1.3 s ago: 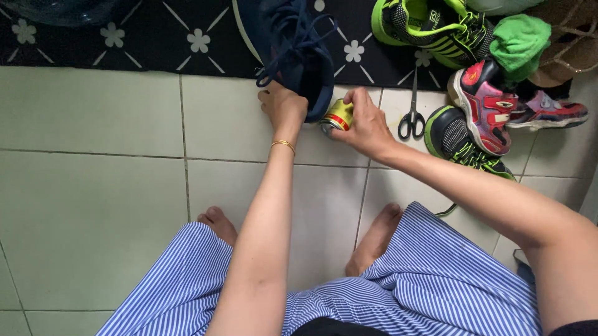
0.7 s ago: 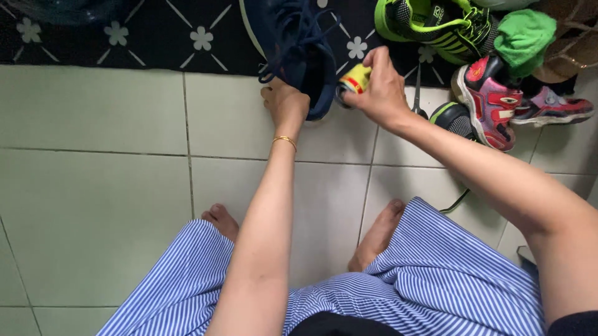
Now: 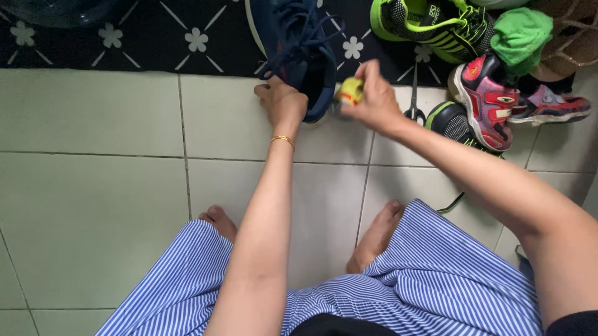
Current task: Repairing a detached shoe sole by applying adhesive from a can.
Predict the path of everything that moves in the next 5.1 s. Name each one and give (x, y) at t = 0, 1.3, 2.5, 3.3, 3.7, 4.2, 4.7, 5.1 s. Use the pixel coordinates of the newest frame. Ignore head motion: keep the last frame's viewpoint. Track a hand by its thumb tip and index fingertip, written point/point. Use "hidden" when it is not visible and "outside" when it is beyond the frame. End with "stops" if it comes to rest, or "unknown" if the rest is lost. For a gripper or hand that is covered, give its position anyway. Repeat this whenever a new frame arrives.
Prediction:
yellow adhesive can: (349, 93) (352, 111) (352, 111) (359, 109) (370, 85) (370, 96) (347, 109) (347, 109)
left hand: (297, 99)/(266, 72) (264, 53)/(233, 18) (211, 38)/(222, 22) (263, 30)/(256, 7) (361, 139)/(356, 63) (350, 122)/(337, 31) (270, 35)/(240, 14) (229, 33)/(216, 18)
right hand: (341, 108)/(359, 76) (361, 62)/(366, 61) (358, 121)/(382, 96) (367, 140)/(364, 93) (367, 126)/(386, 63) (357, 109)/(391, 86) (355, 66)/(372, 57) (349, 64)/(361, 62)

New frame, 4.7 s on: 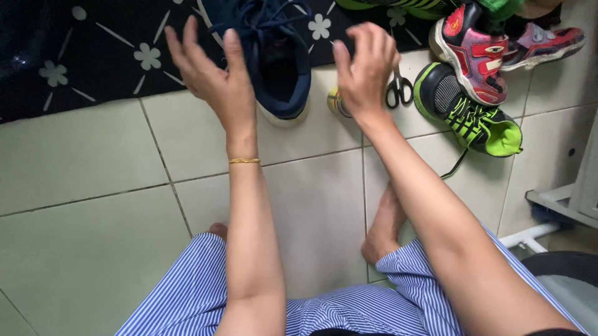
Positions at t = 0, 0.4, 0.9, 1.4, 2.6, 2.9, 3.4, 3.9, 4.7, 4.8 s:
navy blue sneaker: (265, 45) (265, 45) (265, 45) (265, 45) (265, 45) (265, 45) (265, 45) (275, 54) (240, 58) (239, 58)
yellow adhesive can: (337, 102) (337, 102) (337, 102) (337, 102) (344, 91) (339, 93) (331, 104) (317, 112) (331, 101) (328, 92)
left hand: (234, 39)/(196, 22) (190, 46)/(171, 32) (147, 42)/(127, 13) (192, 72)/(180, 35) (204, 76)/(207, 48) (191, 75)/(196, 43) (220, 62)/(209, 45) (270, 67)/(235, 47) (202, 67)/(211, 57) (202, 69)/(211, 59)
right hand: (333, 51)/(349, 36) (326, 49)/(338, 43) (355, 30)/(350, 32) (339, 62)/(352, 52) (321, 104)/(351, 76) (329, 120)/(340, 76) (322, 134)/(326, 89) (310, 125)/(323, 91) (315, 120)/(333, 83) (312, 115)/(330, 74)

